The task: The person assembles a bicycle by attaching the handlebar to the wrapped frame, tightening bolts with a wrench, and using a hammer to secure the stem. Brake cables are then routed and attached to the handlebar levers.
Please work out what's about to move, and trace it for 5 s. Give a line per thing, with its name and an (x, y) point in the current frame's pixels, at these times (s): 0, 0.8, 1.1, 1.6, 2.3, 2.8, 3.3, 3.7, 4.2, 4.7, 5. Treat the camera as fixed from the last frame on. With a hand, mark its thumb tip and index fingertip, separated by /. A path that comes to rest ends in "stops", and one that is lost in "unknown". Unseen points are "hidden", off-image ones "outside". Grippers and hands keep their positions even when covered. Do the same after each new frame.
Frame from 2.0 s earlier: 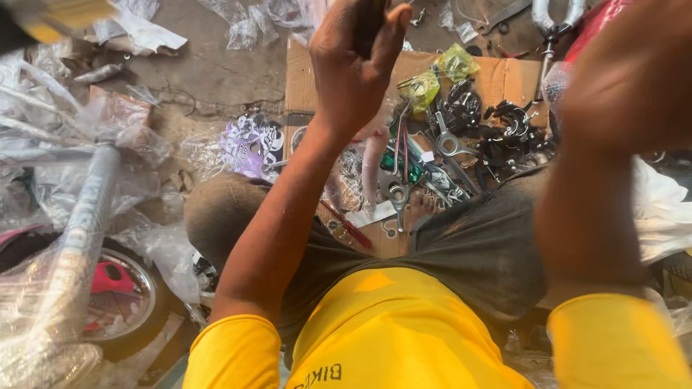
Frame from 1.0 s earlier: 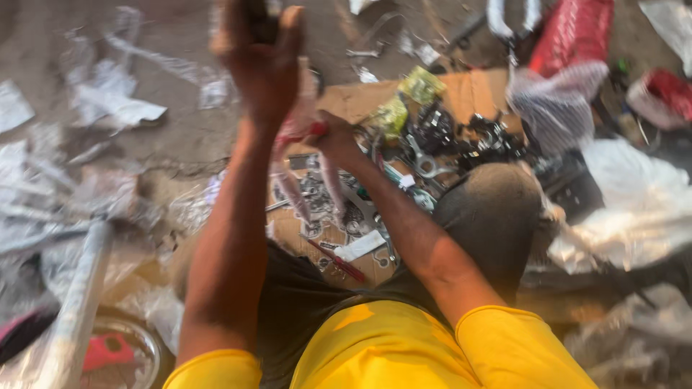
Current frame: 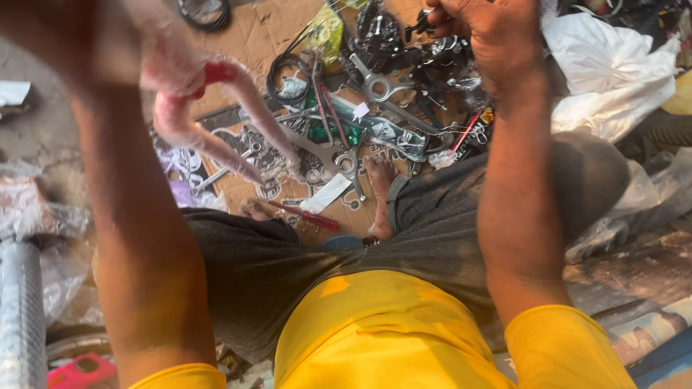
pink plastic-wrapped bicycle frame with fork: (171, 49) (113, 9) (113, 3) (94, 9) (107, 13) (111, 16) (124, 19) (122, 22) (127, 21) (134, 23) (134, 22)
right hand: outside (374, 90)/(374, 91) (392, 78)/(390, 76) (479, 111)/(473, 84) unknown

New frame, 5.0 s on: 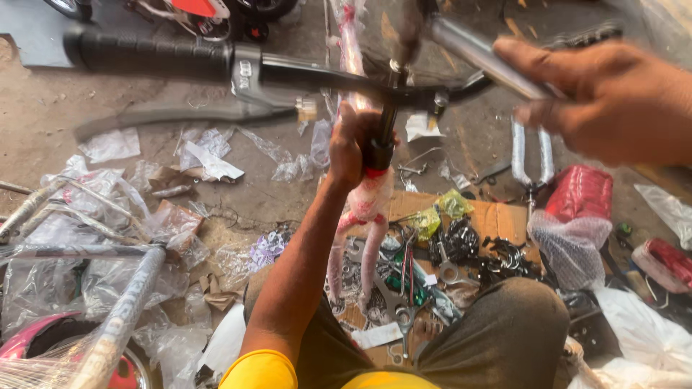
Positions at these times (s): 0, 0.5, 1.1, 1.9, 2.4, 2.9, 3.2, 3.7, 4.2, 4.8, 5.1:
black handlebar with stem and brake levers: (416, 97) (414, 98) (421, 99) (418, 102) (412, 108) (411, 112) (413, 114) (409, 113) (417, 111) (415, 99) (378, 124)
claw hammer with metal handle: (503, 67) (496, 61) (512, 89) (509, 154) (519, 135) (496, 81) (503, 64) (498, 79) (493, 201) (407, 224) hidden
left hand: (338, 107)/(382, 118) (335, 107)/(383, 119) (356, 80)/(401, 106) (367, 86)/(400, 129) (376, 80)/(396, 127) (378, 79)/(397, 126) (381, 79)/(402, 125) (379, 79)/(397, 128) (378, 86)/(399, 128) (344, 125)/(365, 132) (340, 174)/(342, 182)
right hand: (523, 108)/(509, 43) (522, 99)/(506, 40) (512, 137)/(529, 84) (477, 182)/(486, 177) (484, 182)/(500, 152) (516, 128)/(511, 69) (502, 111)/(492, 42) (539, 120)/(518, 67) (460, 216)/(471, 211) (395, 213)/(395, 216) (399, 206)/(399, 194)

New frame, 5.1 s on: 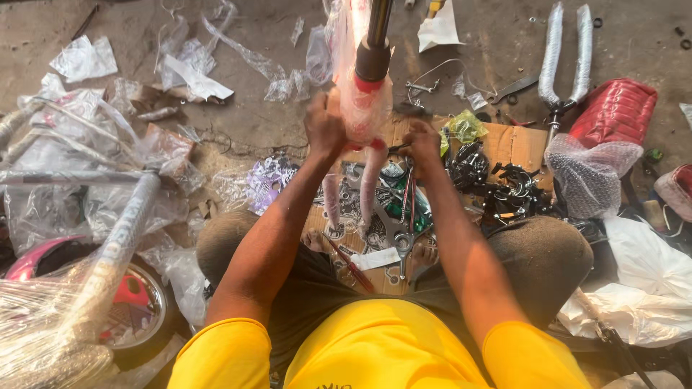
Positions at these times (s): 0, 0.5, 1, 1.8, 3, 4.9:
black handlebar with stem and brake levers: (378, 19) (375, 38) outside outside outside outside
left hand: (332, 87)/(336, 98) (333, 105)/(339, 116) (344, 116)/(352, 125) (375, 147)/(364, 132) outside outside
right hand: (401, 126)/(402, 111) (347, 148)/(357, 135) (360, 150)/(364, 136) (373, 145)/(368, 132) outside unknown

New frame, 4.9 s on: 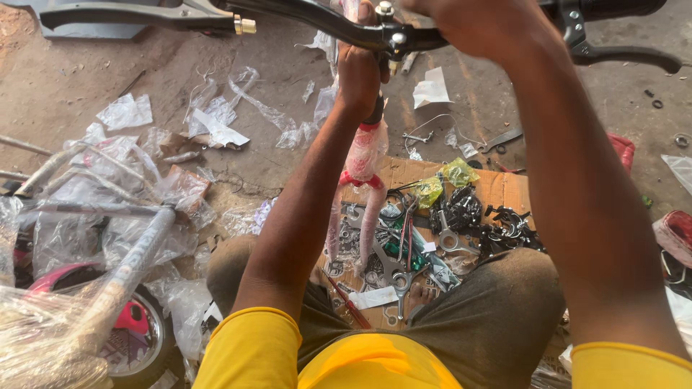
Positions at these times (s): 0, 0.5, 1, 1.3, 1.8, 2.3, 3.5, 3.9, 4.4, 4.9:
black handlebar with stem and brake levers: (391, 39) (376, 46) (391, 55) (395, 55) (393, 60) (391, 60) (386, 59) (389, 66) (393, 74) (397, 81)
left hand: (358, 16)/(388, 38) (345, 18)/(367, 38) (352, 24)/(375, 36) (357, 24)/(381, 25) (355, 23)/(377, 30) (354, 29)/(374, 22) (375, 83)/(380, 77) unknown

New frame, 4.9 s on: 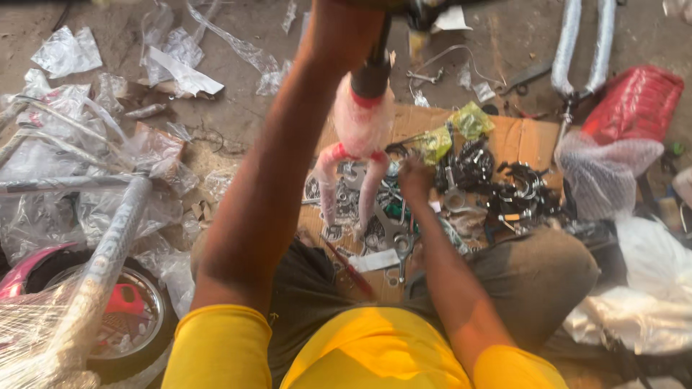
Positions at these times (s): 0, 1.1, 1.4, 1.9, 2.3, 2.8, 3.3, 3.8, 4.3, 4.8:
pink plastic-wrapped bicycle frame with fork: (363, 121) (354, 128) (356, 126) (355, 127) (357, 128) (365, 126) (359, 115) (362, 104) (345, 56) outside
black handlebar with stem and brake levers: (405, 9) outside outside outside outside (403, 18) (427, 72) (414, 61) (387, 72) (408, 89)
silver ring wrench: hidden (410, 205) (485, 226) outside hidden outside outside outside outside outside
left hand: (380, 13)/(384, 5) outside outside outside outside outside outside/(429, 11) outside outside outside/(411, 15)
right hand: (399, 151)/(398, 153) (402, 156)/(405, 151) (473, 216)/(465, 182) outside (357, 113)/(391, 75) outside outside outside outside outside

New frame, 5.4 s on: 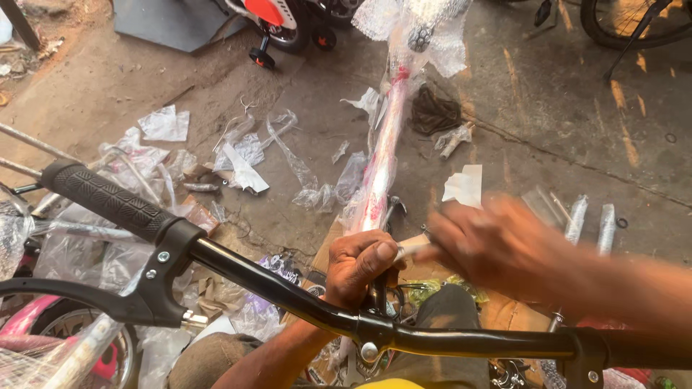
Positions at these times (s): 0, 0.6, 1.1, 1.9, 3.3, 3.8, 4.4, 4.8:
pink plastic-wrapped bicycle frame with fork: (371, 211) (369, 207) (367, 213) (364, 221) (358, 214) (363, 207) (364, 214) (356, 211)
black handlebar with stem and brake levers: (372, 332) (367, 329) (388, 335) (388, 326) (389, 326) (298, 307) (388, 330) (380, 327)
silver ring wrench: (460, 236) (424, 179) (474, 212) (383, 182) (414, 184) (475, 240) (385, 181) (391, 188)
left hand: (392, 247)/(403, 269) (386, 247)/(393, 266) (406, 251)/(412, 272) (404, 246)/(408, 264) (413, 257)/(413, 268) (420, 269)/(415, 284) (403, 259)/(406, 271) (390, 246)/(399, 267)
right hand: (414, 250)/(438, 236) (387, 219)/(409, 208) (424, 228)/(462, 235) (389, 221)/(390, 184) (415, 203)/(414, 166) (474, 241)/(499, 233) (388, 218)/(379, 185) (399, 224)/(400, 179)

